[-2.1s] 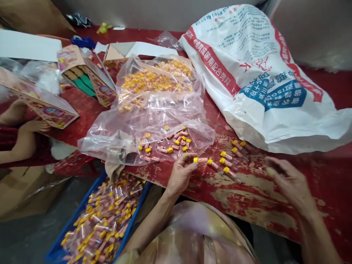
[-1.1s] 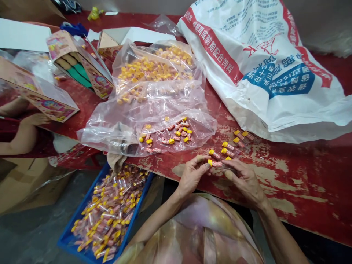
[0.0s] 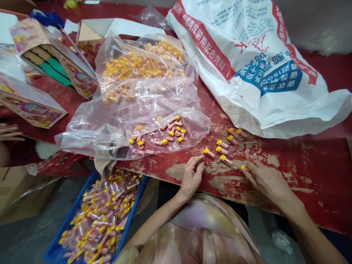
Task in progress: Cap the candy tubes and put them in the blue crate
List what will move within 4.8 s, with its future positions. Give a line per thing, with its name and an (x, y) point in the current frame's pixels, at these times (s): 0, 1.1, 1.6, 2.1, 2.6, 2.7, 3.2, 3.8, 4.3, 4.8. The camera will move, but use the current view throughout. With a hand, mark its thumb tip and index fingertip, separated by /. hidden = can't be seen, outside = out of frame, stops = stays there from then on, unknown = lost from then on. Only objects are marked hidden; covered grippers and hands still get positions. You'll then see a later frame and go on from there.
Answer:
yellow-capped candy tube: (245, 169) (232, 176) (210, 179) (209, 179) (203, 179) (200, 179) (198, 178) (204, 177) (198, 178) (197, 176)
yellow-capped candy tube: (227, 161) (227, 161) (227, 163) (241, 169) (208, 176) (204, 178) (202, 177) (207, 175) (201, 178) (200, 175)
yellow-capped candy tube: (211, 155) (211, 155) (211, 155) (211, 155) (211, 155) (209, 153) (237, 171) (219, 167) (205, 177) (206, 177)
yellow-capped candy tube: (222, 151) (222, 151) (222, 151) (222, 151) (222, 151) (222, 151) (222, 151) (222, 151) (221, 154) (238, 165)
left hand: (204, 164)/(207, 157) (213, 173)/(216, 170) (210, 167)/(211, 168) (213, 167)/(214, 169) (203, 164)/(205, 164) (202, 165)/(202, 164) (202, 165)/(205, 165) (202, 162)/(211, 164) (198, 164)/(203, 167) (198, 162)/(207, 164)
right hand: (243, 170)/(245, 171) (235, 182)/(235, 173) (232, 168)/(231, 163) (240, 168)/(243, 171) (210, 174)/(208, 163) (212, 161)/(211, 156) (236, 172)/(240, 174) (224, 173)/(219, 163) (224, 157)/(225, 155) (239, 165)/(241, 169)

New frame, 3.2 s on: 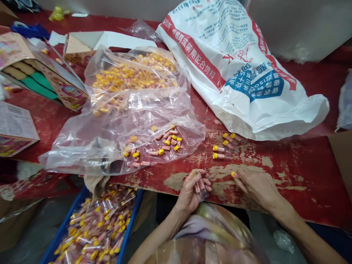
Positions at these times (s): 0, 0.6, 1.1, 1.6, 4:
yellow-capped candy tube: (235, 176) (218, 173) (205, 185) (207, 186) hidden
yellow-capped candy tube: (219, 155) (219, 155) (218, 160) (236, 170) hidden
yellow-capped candy tube: (219, 148) (219, 148) (219, 148) (219, 148) (201, 176)
left hand: (202, 174)/(204, 173) (201, 171)/(210, 172) (198, 173)/(203, 175) (197, 171)/(206, 172) (205, 183)/(208, 180)
right hand: (235, 177)/(239, 179) (223, 181)/(218, 171) (222, 163)/(223, 160) (237, 170)/(240, 174) (181, 197)/(174, 190)

